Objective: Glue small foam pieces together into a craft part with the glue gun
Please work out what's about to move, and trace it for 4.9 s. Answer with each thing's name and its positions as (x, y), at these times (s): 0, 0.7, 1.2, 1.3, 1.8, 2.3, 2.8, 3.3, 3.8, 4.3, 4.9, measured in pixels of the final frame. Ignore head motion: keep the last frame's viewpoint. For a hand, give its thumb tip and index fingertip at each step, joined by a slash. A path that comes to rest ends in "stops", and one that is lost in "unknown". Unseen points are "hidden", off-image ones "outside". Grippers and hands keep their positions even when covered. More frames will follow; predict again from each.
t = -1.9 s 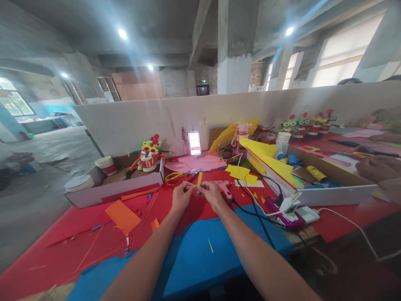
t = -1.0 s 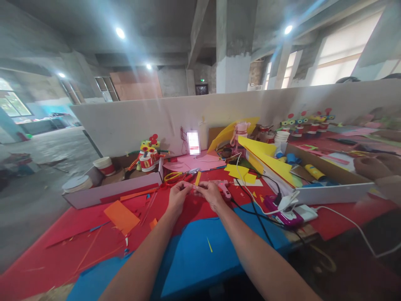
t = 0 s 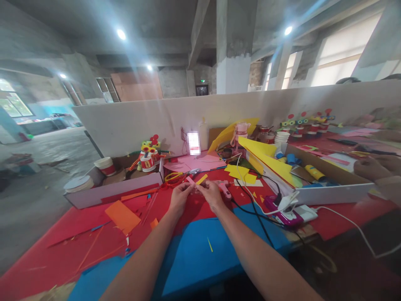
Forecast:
right hand: (195, 184)/(197, 186) (195, 184)/(195, 187) (195, 184)/(196, 188) (196, 183)/(197, 187) (203, 178)/(205, 180) (196, 185)/(197, 188) (194, 186)/(196, 188) (193, 189)/(195, 190) (196, 184)/(198, 185) (195, 184)/(197, 188) (192, 187)/(196, 190)

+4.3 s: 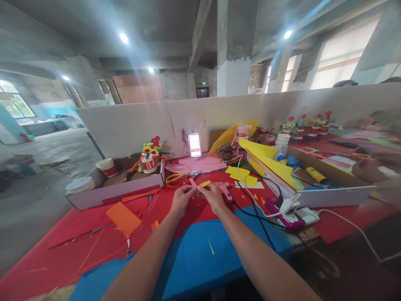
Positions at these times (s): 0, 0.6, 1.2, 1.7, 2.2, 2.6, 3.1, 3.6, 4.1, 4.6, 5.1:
right hand: (196, 186)/(198, 189) (193, 189)/(197, 191) (197, 185)/(198, 188) (206, 179)/(206, 182) (197, 187)/(198, 186) (196, 187)/(196, 186) (201, 182)/(200, 184) (198, 184)/(198, 185) stops

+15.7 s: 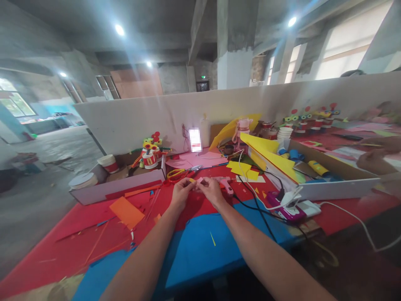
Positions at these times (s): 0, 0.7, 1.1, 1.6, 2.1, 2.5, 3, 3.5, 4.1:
right hand: (195, 183)/(197, 184) (196, 183)/(198, 184) (197, 183)/(199, 181) (198, 181)/(199, 182) (198, 180)/(200, 182) (198, 181)/(199, 183) (198, 181)/(199, 183) (197, 182)/(199, 184) (210, 171)/(211, 175)

